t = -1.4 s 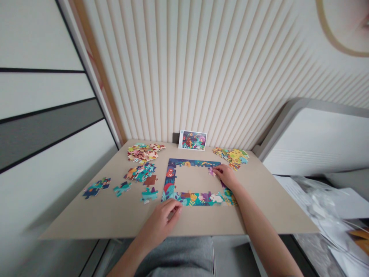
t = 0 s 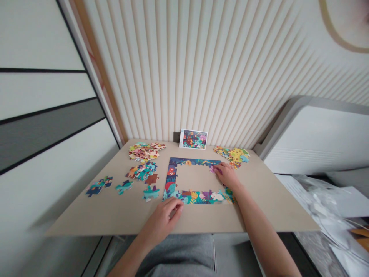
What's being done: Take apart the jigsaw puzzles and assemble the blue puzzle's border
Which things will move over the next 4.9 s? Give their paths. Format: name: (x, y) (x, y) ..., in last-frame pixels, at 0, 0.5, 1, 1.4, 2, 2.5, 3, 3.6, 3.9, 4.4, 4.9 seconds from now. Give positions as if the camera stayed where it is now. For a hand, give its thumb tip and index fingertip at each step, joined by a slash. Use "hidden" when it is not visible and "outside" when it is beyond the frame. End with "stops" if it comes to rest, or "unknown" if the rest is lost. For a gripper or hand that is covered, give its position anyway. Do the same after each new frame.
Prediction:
teal leaf-pattern puzzle piece: (151, 193) (151, 193) (151, 193) (151, 193) (151, 193) (151, 193) (151, 193) (149, 194) (148, 194) (195, 183) (217, 177)
left hand: (182, 207)/(184, 209) (181, 207)/(185, 210) (181, 207)/(185, 210) (181, 209)/(184, 210) (168, 206)/(172, 201) (149, 200)/(150, 188) (149, 186)/(148, 174) (149, 200)/(152, 186) (146, 200)/(150, 187) (195, 189)/(195, 180) (219, 183)/(218, 180)
right hand: (217, 168)/(215, 167) (222, 169)/(218, 167) (222, 170)/(218, 169) (222, 170)/(219, 169) (221, 171)/(218, 170) (221, 171)/(218, 170) (229, 165)/(227, 164) (228, 166)/(225, 164) stops

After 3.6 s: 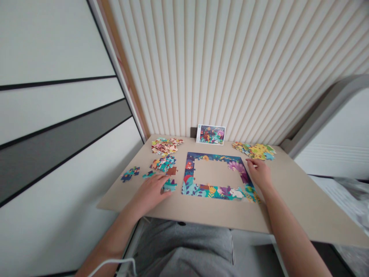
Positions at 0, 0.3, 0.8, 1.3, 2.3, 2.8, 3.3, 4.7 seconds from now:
teal leaf-pattern puzzle piece: (170, 185) (170, 184) (214, 178) (236, 174) (236, 177) (237, 180) (240, 185) hidden
left hand: (170, 190)/(172, 178) (168, 189)/(171, 178) (213, 184)/(213, 175) (239, 180)/(237, 177) (236, 181)/(235, 180) (240, 187)/(238, 185) (239, 188)/(240, 188) (243, 195)/(245, 192)

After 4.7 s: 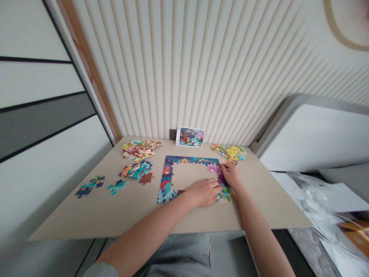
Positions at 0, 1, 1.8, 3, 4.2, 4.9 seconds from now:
teal and pink puzzle piece: hidden hidden hidden hidden (142, 167) (153, 180)

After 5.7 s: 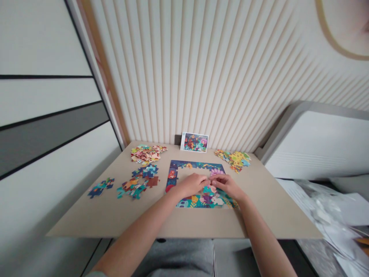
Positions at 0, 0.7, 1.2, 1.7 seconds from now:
teal and pink puzzle piece: (210, 188) (216, 178) (216, 179) (215, 183)
left hand: (209, 182)/(204, 187) (208, 190)/(209, 189) (211, 196)/(213, 194) (212, 196)/(217, 189)
right hand: (213, 183)/(209, 181) (218, 175)/(218, 174) (220, 178)/(220, 176) (217, 179)/(217, 179)

